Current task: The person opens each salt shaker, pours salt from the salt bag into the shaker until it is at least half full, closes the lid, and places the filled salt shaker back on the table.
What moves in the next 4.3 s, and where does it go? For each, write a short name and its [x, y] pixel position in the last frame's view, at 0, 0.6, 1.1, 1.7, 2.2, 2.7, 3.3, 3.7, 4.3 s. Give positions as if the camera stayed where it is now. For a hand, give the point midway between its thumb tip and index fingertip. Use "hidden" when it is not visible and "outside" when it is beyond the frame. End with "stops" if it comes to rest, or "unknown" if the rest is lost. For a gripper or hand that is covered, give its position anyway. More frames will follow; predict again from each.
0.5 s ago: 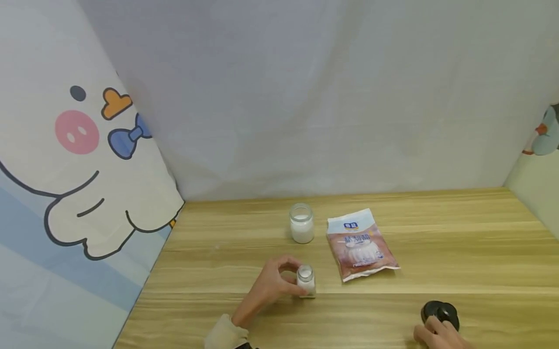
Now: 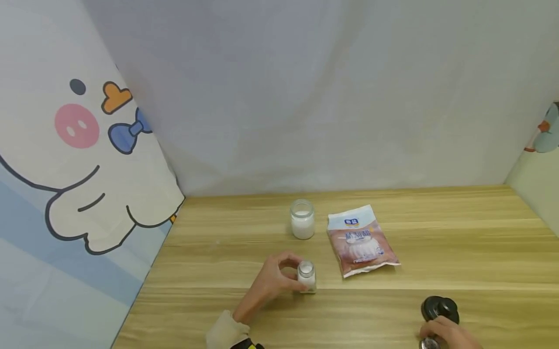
silver perforated shaker lid: hidden [419, 344] [391, 304] [356, 270] [325, 263] [307, 265] stops

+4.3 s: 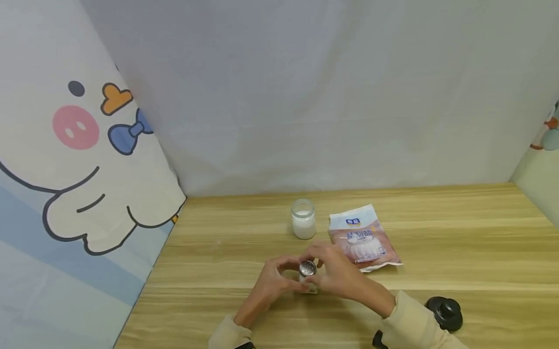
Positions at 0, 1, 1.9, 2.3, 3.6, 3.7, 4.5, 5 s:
left hand: [304, 269] [304, 269] [303, 270] [303, 270] [295, 252] [292, 247] [287, 224] [288, 219]
right hand: [297, 265] [298, 265] [298, 264] [296, 266] [311, 262] [316, 261] [383, 273] [430, 282]

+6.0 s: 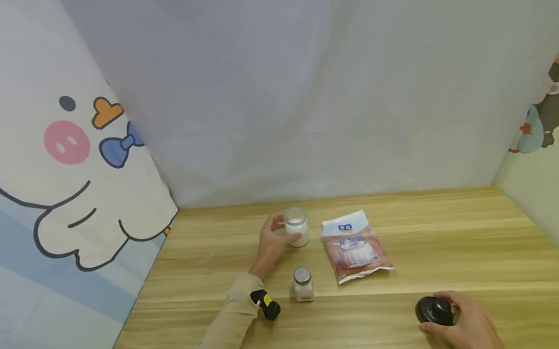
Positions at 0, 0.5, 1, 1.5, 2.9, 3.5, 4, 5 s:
black round jar lid: [434, 312] [421, 286] [382, 246] [332, 220] [289, 214] stops
right hand: [416, 299] [401, 277] [367, 242] [323, 218] [286, 215] stops

